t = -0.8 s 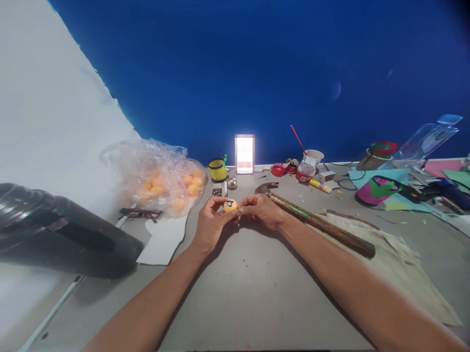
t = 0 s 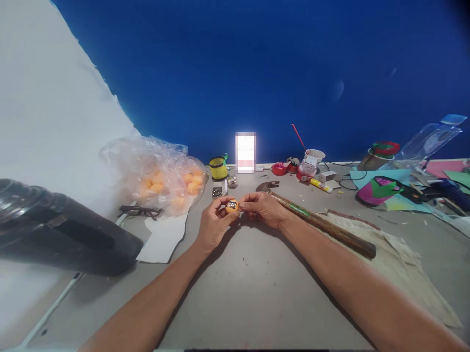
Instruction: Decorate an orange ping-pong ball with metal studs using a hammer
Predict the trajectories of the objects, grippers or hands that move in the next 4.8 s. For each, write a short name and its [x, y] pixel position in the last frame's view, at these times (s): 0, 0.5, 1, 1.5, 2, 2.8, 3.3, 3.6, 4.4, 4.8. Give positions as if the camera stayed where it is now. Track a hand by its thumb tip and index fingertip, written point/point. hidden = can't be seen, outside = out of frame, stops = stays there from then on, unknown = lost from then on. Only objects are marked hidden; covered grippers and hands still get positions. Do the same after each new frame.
orange ping-pong ball with metal studs: [232, 206] [232, 208] [231, 205] [231, 207] [245, 214] [230, 205] [231, 207] stops
left hand: [242, 212]/[233, 200] [241, 215]/[232, 203] [241, 211]/[230, 200] [241, 213]/[230, 202] [249, 219]/[241, 208] [240, 210]/[232, 199] [238, 212]/[231, 201] [236, 210]/[230, 206] [240, 214]/[232, 205] [240, 216]/[233, 206]

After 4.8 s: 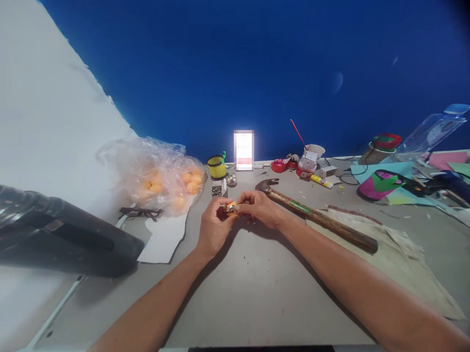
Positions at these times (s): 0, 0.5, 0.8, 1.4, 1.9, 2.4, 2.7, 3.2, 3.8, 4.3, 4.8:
left hand: [240, 214]/[232, 204] [244, 216]/[235, 206] [240, 208]/[239, 201] [232, 202]/[237, 199] [228, 199]/[231, 193] [233, 202]/[231, 194] [238, 205]/[236, 199] [236, 204]/[235, 201] [235, 203]/[235, 200] [231, 201]/[229, 198] [238, 206]/[233, 200]
right hand: [232, 210]/[239, 209] [231, 213]/[240, 210] [237, 196]/[243, 207] [231, 207]/[239, 209] [232, 217]/[223, 205] [232, 215]/[225, 201] [234, 214]/[226, 200] [230, 217]/[228, 197] [231, 217]/[229, 195] [234, 207]/[225, 199] [234, 212]/[233, 200]

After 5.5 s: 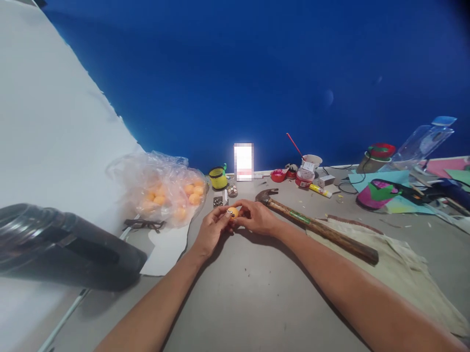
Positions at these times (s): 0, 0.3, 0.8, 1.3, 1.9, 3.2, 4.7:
orange ping-pong ball with metal studs: [233, 212] [234, 213] [234, 214] [229, 214] [226, 216] [231, 221] [230, 223]
claw hammer with wooden handle: [314, 225] [314, 225] [314, 225] [314, 225] [316, 228] [286, 206] [283, 208]
left hand: [233, 213]/[233, 210] [234, 213]/[236, 212] [230, 210]/[234, 214] [232, 213]/[232, 208] [233, 223]/[230, 211] [238, 226]/[236, 218] [238, 225]/[237, 214]
right hand: [234, 222]/[231, 212] [236, 216]/[232, 213] [235, 224]/[230, 213] [258, 200]/[256, 196] [265, 204]/[272, 199] [254, 203]/[251, 202] [257, 198]/[259, 199]

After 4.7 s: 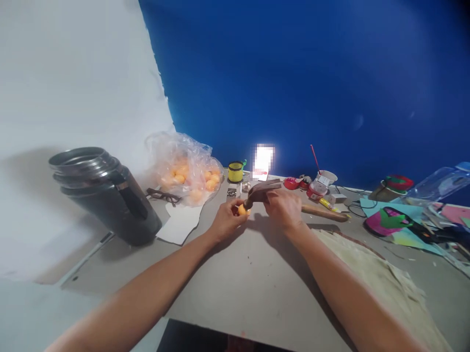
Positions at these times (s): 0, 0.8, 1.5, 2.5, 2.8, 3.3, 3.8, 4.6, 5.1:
claw hammer with wooden handle: [298, 206] [303, 192] [304, 197] [299, 201] [297, 200] [327, 213] [323, 224] [326, 230] [326, 230]
left hand: [250, 214]/[250, 204] [248, 212]/[247, 201] [250, 211]/[250, 202] [245, 217]/[246, 189] [245, 216]/[247, 191] [246, 211]/[249, 205] [245, 203]/[251, 207] [244, 211]/[248, 210] [231, 187]/[234, 190]
right hand: [272, 194]/[272, 196] [277, 189]/[278, 189] [275, 191]/[276, 191] [269, 194]/[271, 196] [270, 193]/[274, 195] [281, 193]/[284, 186] [282, 199]/[288, 194] [262, 200]/[262, 202] [259, 206]/[260, 208]

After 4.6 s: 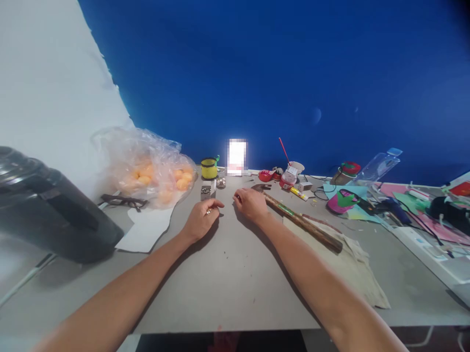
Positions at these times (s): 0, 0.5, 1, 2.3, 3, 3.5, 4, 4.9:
left hand: [216, 210]/[222, 209] [203, 187]/[206, 190] [209, 190]/[208, 192] [203, 188]/[204, 189] [225, 203]/[224, 205] [226, 204]/[225, 208] [226, 204]/[224, 206] [227, 206]/[227, 210]
right hand: [236, 197]/[236, 199] [234, 204]/[235, 205] [234, 204]/[234, 205] [234, 205]/[233, 205] [233, 205]/[232, 205] [227, 206]/[223, 205] stops

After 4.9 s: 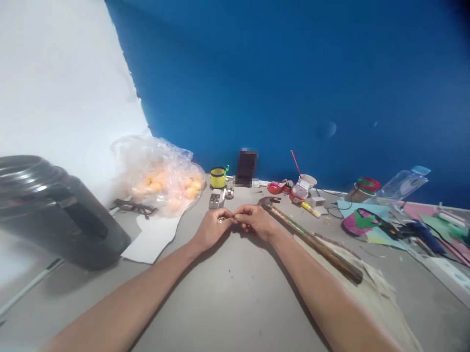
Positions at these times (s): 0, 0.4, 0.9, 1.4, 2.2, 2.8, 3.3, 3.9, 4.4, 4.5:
orange ping-pong ball with metal studs: [222, 219] [221, 218] [221, 219] [223, 220] [226, 214] [230, 214] stops
small metal stud: [234, 217] [233, 217] [232, 218] [233, 219] [237, 213] stops
left hand: [235, 219]/[234, 224] [232, 219]/[231, 225] [235, 218]/[231, 223] [236, 219]/[232, 224] [234, 219]/[232, 211] [240, 217]/[237, 208] [239, 216]/[238, 206] [238, 216]/[236, 205] stops
right hand: [233, 219]/[234, 217] [233, 220]/[234, 217] [230, 218]/[235, 219] [231, 221]/[235, 220] [235, 216]/[238, 215] [238, 209]/[240, 213] stops

